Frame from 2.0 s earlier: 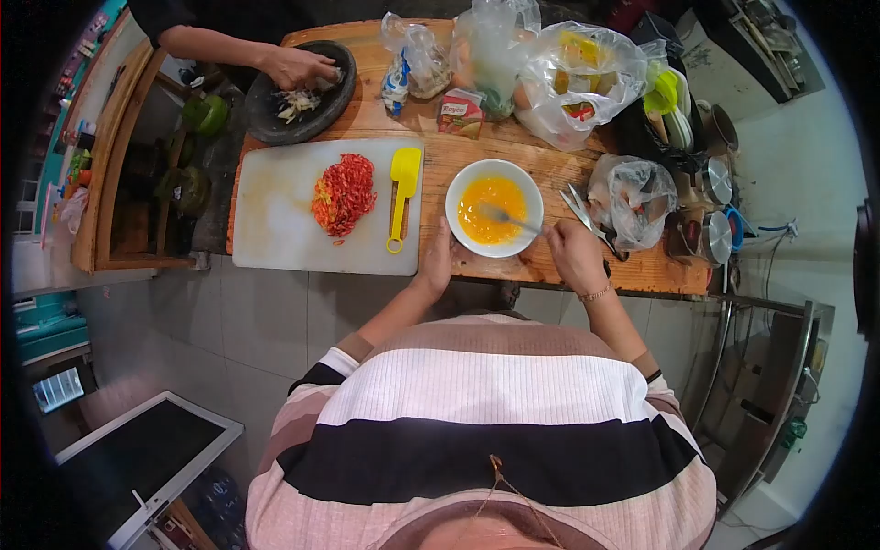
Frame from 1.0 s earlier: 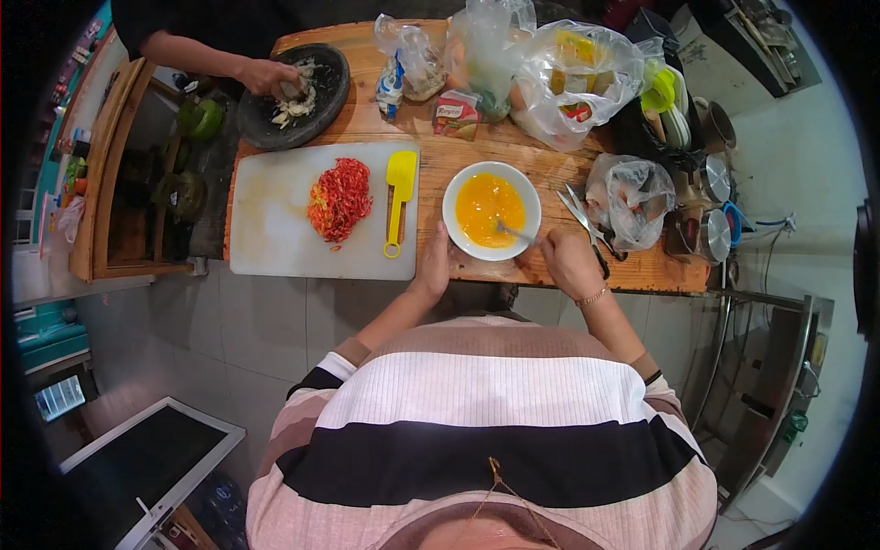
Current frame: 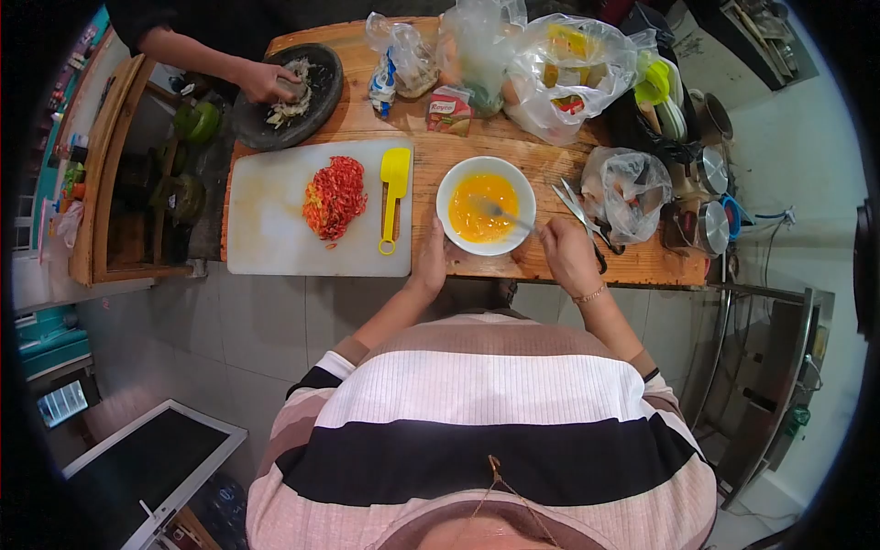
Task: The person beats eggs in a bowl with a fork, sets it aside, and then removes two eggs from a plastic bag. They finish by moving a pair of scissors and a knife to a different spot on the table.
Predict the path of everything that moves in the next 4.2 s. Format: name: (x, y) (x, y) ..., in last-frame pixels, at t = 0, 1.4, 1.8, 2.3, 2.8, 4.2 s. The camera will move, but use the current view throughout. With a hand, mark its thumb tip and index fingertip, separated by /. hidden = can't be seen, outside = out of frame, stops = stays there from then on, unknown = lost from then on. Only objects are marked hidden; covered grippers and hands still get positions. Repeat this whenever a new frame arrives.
metal fork: (512, 219) (511, 217) (516, 227) (508, 227) (511, 241) (523, 212)

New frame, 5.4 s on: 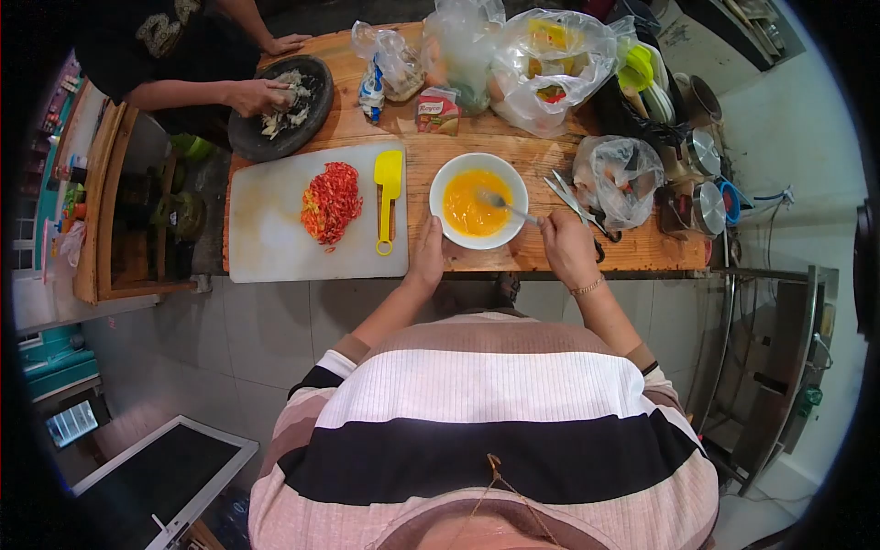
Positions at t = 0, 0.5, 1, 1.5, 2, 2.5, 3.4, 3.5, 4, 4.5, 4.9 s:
metal fork: (513, 209) (504, 234) (513, 219) (508, 218) (509, 218) (505, 214) (498, 228) (509, 209) (510, 228) (513, 206) (514, 204)

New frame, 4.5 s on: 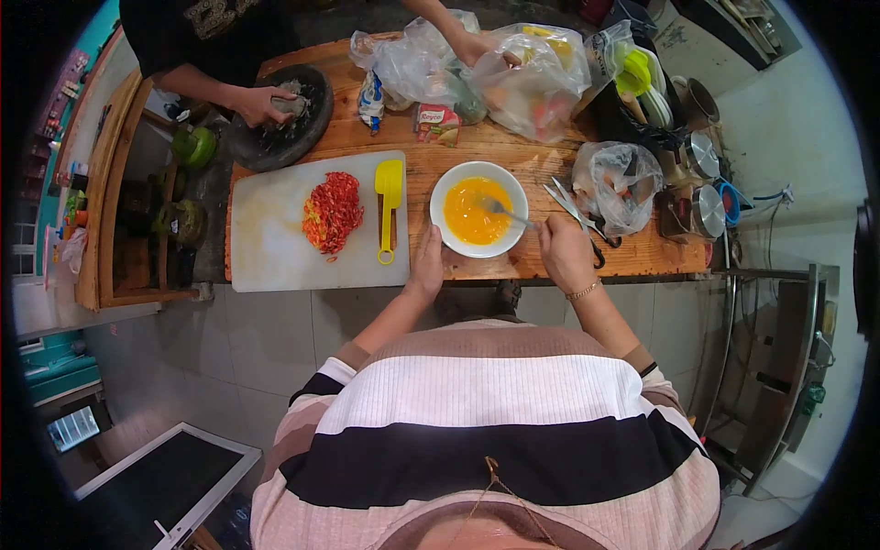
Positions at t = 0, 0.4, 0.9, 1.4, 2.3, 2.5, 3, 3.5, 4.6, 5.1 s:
metal fork: (513, 214) (514, 212) (512, 233) (511, 216) (514, 210) (517, 233) (511, 214) (504, 200) (503, 217) (514, 225)
left hand: (432, 223)/(448, 216) (430, 225)/(449, 218) (431, 224)/(448, 218) (432, 224)/(449, 218) (445, 230)/(441, 211) (461, 245)/(441, 215) (449, 238)/(431, 202) (437, 217)/(429, 202) (454, 229)/(425, 207) (457, 231)/(423, 211)
right hand: (538, 228)/(547, 236) (540, 226)/(549, 237) (537, 236)/(545, 243) (537, 233)/(545, 243) (546, 215)/(554, 220) (542, 229)/(548, 232) (537, 214)/(547, 216) (536, 208)/(542, 212) (534, 215)/(541, 221) (535, 222)/(543, 224)

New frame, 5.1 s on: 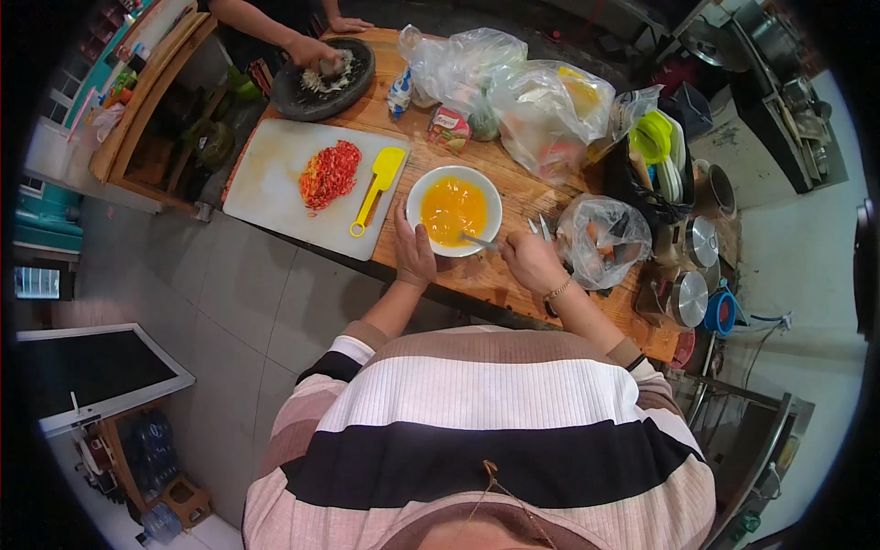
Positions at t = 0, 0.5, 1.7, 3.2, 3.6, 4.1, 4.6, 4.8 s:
metal fork: (483, 242) (483, 213) (471, 219) (489, 216) (485, 217) (477, 213) (490, 186) (477, 187)
right hand: (502, 245)/(511, 251) (509, 226)/(518, 237) (500, 228)/(508, 228) (520, 213)/(527, 219) (518, 219)/(525, 224) (508, 225)/(516, 222) (524, 200)/(530, 198) (509, 204)/(511, 198)

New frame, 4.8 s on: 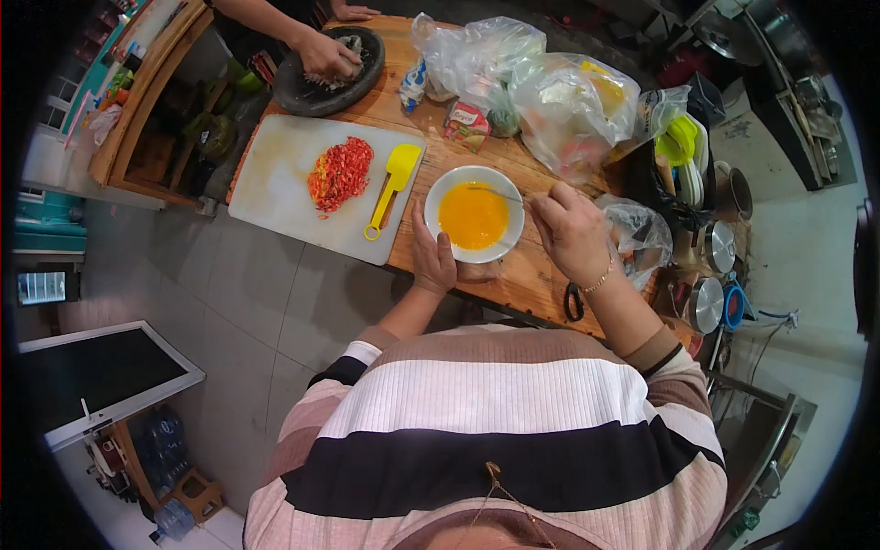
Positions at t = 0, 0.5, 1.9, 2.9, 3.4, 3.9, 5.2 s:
metal fork: (503, 195) (470, 205) (501, 220) (497, 218) (496, 227) (497, 213) (500, 209)
right hand: (537, 214)/(540, 208) (506, 224)/(501, 217) (534, 230)/(539, 239) (528, 230)/(538, 237) (526, 230)/(537, 236) (531, 227)/(542, 235) (534, 224)/(543, 230)

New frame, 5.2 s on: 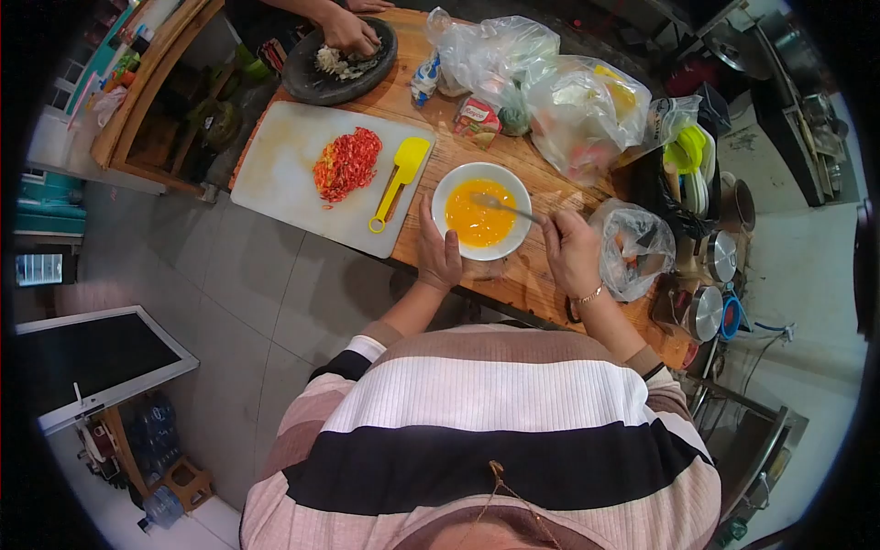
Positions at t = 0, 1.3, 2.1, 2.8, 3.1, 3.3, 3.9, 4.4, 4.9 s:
metal fork: (509, 208) (511, 234) (524, 220) (508, 226) (509, 216) (512, 228) (506, 230) (507, 232) (512, 219)
left hand: (456, 232)/(423, 196) (455, 230)/(423, 195) (443, 224)/(431, 200) (439, 212)/(436, 180) (442, 209)/(415, 180) (464, 233)/(452, 193) (439, 212)/(430, 185) (442, 209)/(435, 181) (450, 213)/(434, 180)

